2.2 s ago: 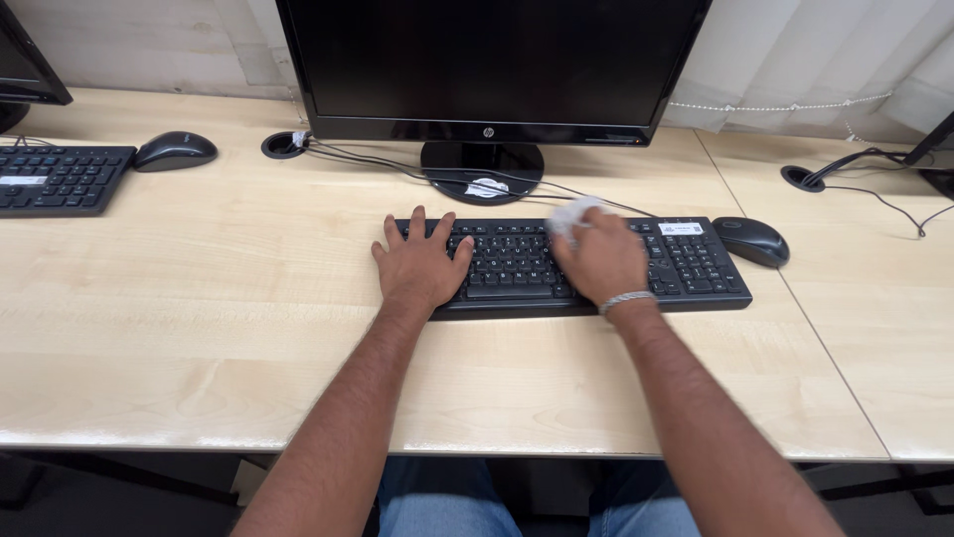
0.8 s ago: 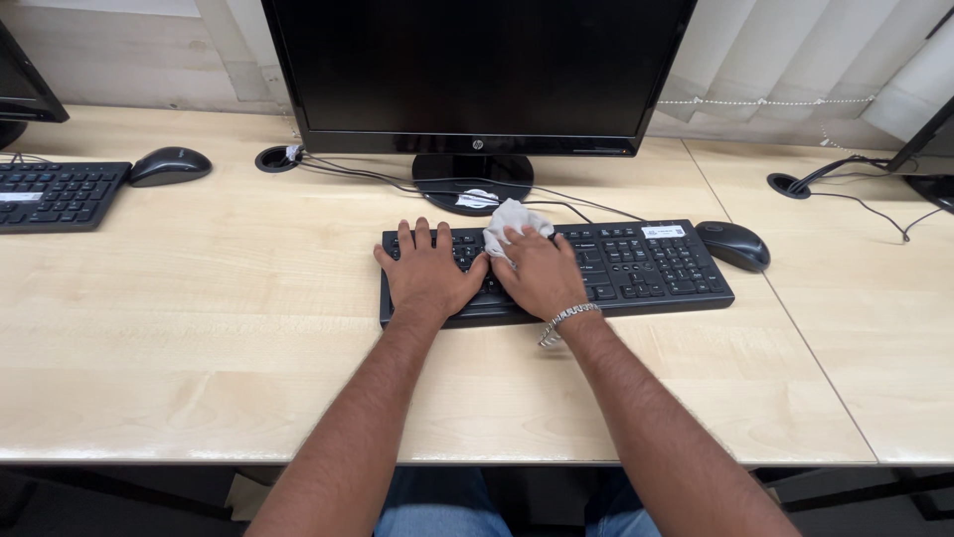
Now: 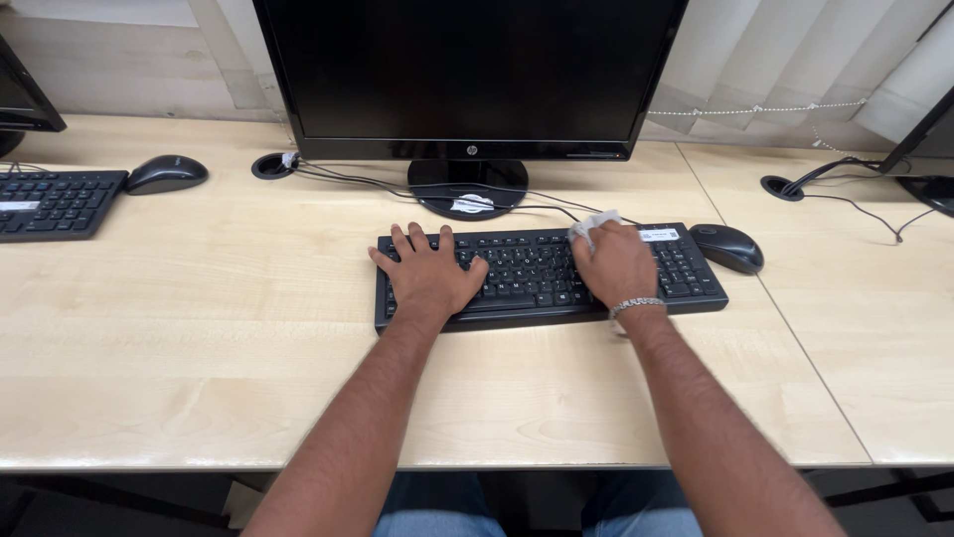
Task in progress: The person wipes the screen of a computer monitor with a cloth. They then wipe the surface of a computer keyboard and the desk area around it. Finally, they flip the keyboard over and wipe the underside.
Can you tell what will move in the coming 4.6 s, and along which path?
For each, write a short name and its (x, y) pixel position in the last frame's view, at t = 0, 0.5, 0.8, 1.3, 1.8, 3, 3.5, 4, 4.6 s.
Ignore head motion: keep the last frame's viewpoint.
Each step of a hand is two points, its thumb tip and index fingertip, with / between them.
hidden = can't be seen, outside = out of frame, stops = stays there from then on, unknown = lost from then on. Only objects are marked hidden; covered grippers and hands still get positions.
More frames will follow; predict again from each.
black keyboard: (549, 274) (532, 282) (520, 283) (522, 284) (523, 284) (515, 288) (505, 286) stops
light grey cloth: (593, 227) (599, 231) (587, 239) (589, 231) (585, 244) (649, 237) (630, 245) (641, 254) (662, 259)
left hand: (476, 263)/(441, 232) (532, 274)/(499, 238) (523, 275)/(495, 237) (524, 275)/(493, 237) (525, 277)/(495, 238) (583, 286)/(547, 239) (603, 312)/(553, 243) (602, 331)/(551, 241) (603, 330)/(557, 240)
right hand: (575, 237)/(588, 246) (577, 248)/(590, 251) (573, 253)/(586, 260) (563, 247)/(576, 246) (574, 263)/(587, 259) (626, 244)/(644, 245) (618, 266)/(625, 259) (623, 280)/(637, 265) (655, 273)/(668, 265)

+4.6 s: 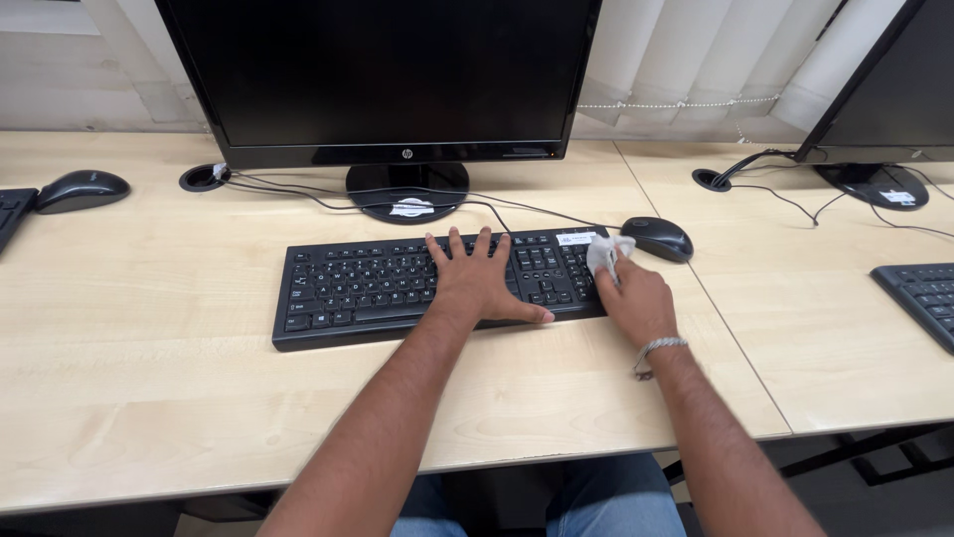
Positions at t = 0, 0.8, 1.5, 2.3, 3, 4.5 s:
light grey cloth: (607, 255) (618, 275) (577, 252) (562, 270) (550, 264) (528, 264)
left hand: (547, 327)/(503, 239) (565, 332)/(525, 227) (565, 332)/(522, 229) (534, 326)/(483, 248) (527, 329)/(483, 257) (347, 269)/(304, 249)
right hand: (600, 269)/(614, 261) (607, 294)/(619, 281) (574, 271)/(585, 261) (547, 297)/(545, 263) (525, 296)/(523, 266) (484, 271)/(498, 249)

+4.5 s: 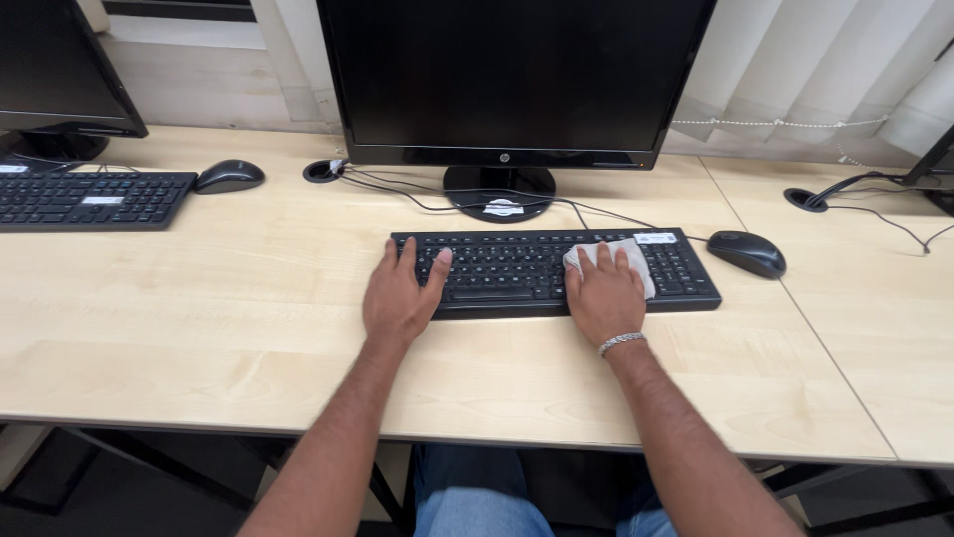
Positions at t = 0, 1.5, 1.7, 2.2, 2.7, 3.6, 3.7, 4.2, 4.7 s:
black keyboard: (549, 272) (567, 268) (576, 266) (580, 272) (577, 275) (588, 272) (587, 272) (599, 270) (586, 273)
light grey cloth: (608, 263) (429, 228) (433, 270) (431, 268) (432, 294) (472, 289) (467, 292) (465, 282) (502, 281)
left hand: (446, 255)/(407, 238) (433, 243)/(419, 225) (436, 286)/(428, 288) (441, 293)/(423, 259) (391, 285)/(391, 255) (434, 256)/(448, 263) (426, 268)/(425, 253) (420, 269)/(425, 249) (408, 269)/(424, 253)
right hand: (566, 266)/(579, 248) (461, 272)/(475, 239) (466, 269)/(479, 238) (478, 275)/(478, 244) (452, 298)/(462, 278) (479, 329)/(448, 291) (475, 338)/(452, 296) (458, 323)/(437, 299) (494, 316)/(480, 298)

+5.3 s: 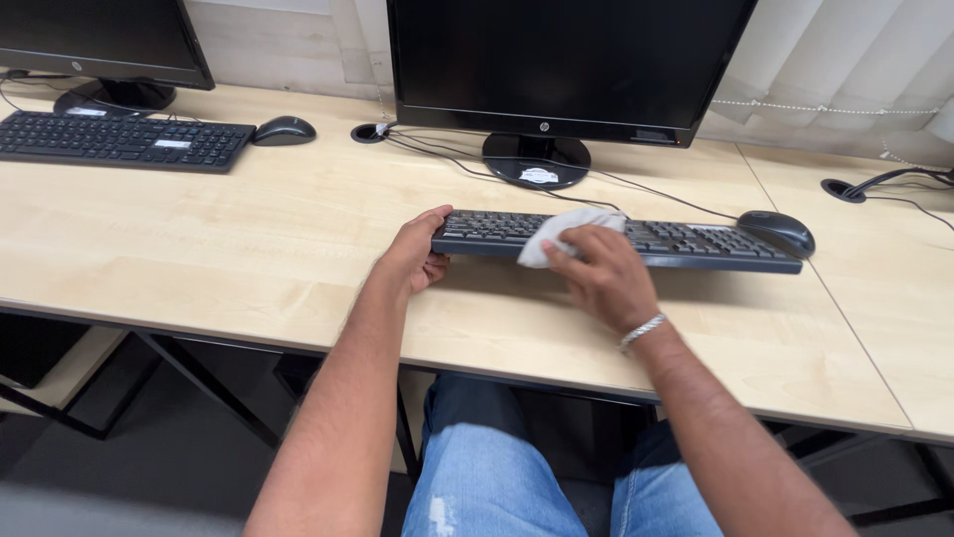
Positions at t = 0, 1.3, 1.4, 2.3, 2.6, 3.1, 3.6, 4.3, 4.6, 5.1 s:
black keyboard: (611, 242) (614, 246) (608, 245) (565, 242) (563, 244) (553, 243) (563, 251) (547, 253) (562, 247) (555, 257)
light grey cloth: (566, 233) (581, 241) (603, 238) (655, 253) (678, 257) (710, 270) (761, 254) (681, 251) (661, 251) (640, 252)
left hand: (436, 219)/(456, 207) (512, 255)/(528, 233) (504, 253)/(521, 231) (537, 258)/(565, 235) (548, 266)/(566, 243) (535, 270)/(566, 242) (577, 275)/(580, 247) (567, 295)/(577, 256) (567, 267)/(562, 232) (543, 281)/(499, 221)
right hand: (559, 262)/(540, 245) (585, 265)/(561, 245) (602, 261)/(581, 245) (653, 274)/(636, 258) (662, 277)/(655, 263) (702, 303)/(697, 275) (763, 259)/(761, 253) (695, 254)/(694, 247) (636, 253)/(631, 244) (606, 271)/(609, 246)

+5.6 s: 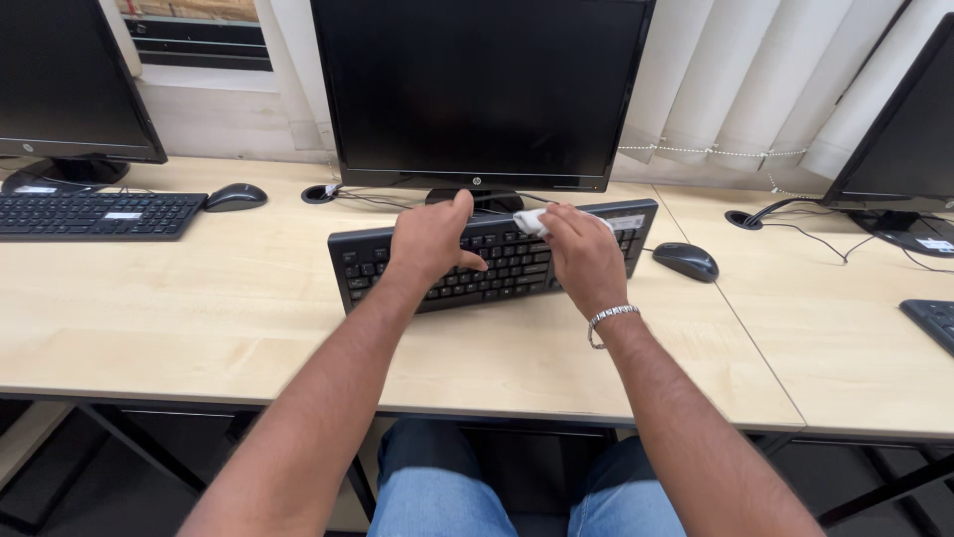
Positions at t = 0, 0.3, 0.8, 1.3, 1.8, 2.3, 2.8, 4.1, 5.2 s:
black keyboard: (492, 257) (486, 260) (482, 279) (488, 289) (486, 299) (490, 298) (491, 296) (514, 309) (514, 309)
light grey cloth: (537, 222) (513, 227) (527, 296) (529, 313) (514, 316) (521, 314) (526, 317) (395, 231) (386, 238)
round black cable grommet: (319, 192) (319, 192) (319, 192) (319, 192) (319, 192) (319, 186) (319, 186) (340, 186) (344, 185)
black keyboard cable: (383, 204) (383, 204) (383, 204) (383, 204) (380, 247) (387, 232) (379, 233) (372, 220) (379, 210)
left hand: (485, 272)/(459, 216) (471, 281)/(458, 236) (441, 306)/(460, 282) (456, 334)/(470, 300) (431, 281)/(427, 269) (395, 260)/(402, 243) (410, 252)/(401, 255) (344, 211)/(337, 178) (353, 197)/(330, 181)
right hand: (550, 236)/(545, 218) (530, 239)/(524, 225) (527, 279)/(533, 271) (525, 304)/(535, 301) (495, 296)/(496, 299) (497, 292)/(505, 296) (499, 295)/(509, 301) (373, 221)/(380, 213) (366, 211)/(366, 209)

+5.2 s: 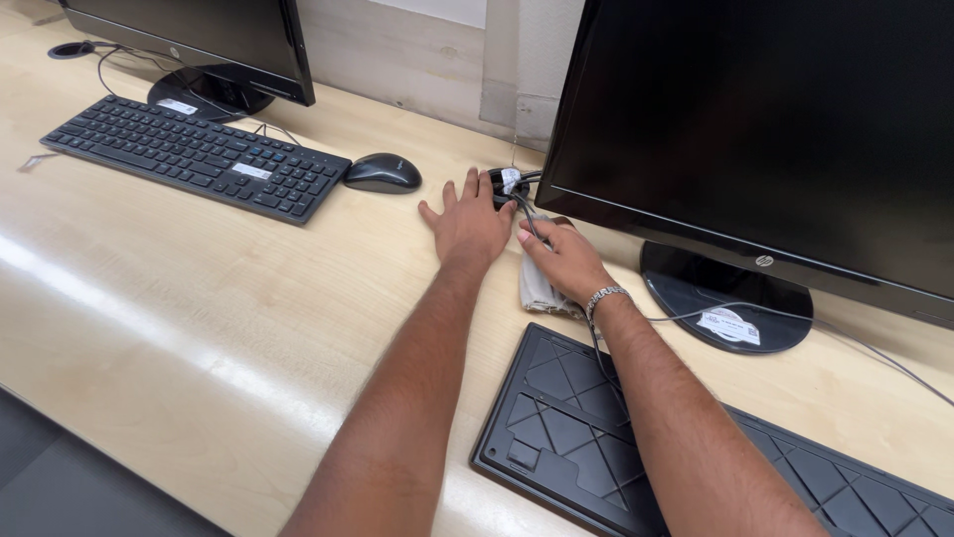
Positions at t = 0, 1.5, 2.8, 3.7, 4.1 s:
black keyboard: (723, 470) (723, 470) (745, 469) (787, 438) (792, 460)
light grey cloth: (543, 280) (592, 272) (751, 415) (838, 389) (822, 390)
round black cable grommet: (505, 186) (474, 194) stops
black keyboard cable: (552, 251) (578, 306) (595, 358) (522, 388) (521, 392)
left hand: (512, 205)/(484, 169) (501, 254)/(502, 233) (607, 389)/(587, 375) (574, 351)/(542, 338) (561, 334)/(536, 350)
right hand: (526, 235)/(524, 225) (608, 265)/(574, 232) (714, 438)/(742, 381) (781, 394)/(836, 373) (773, 401)/(817, 375)

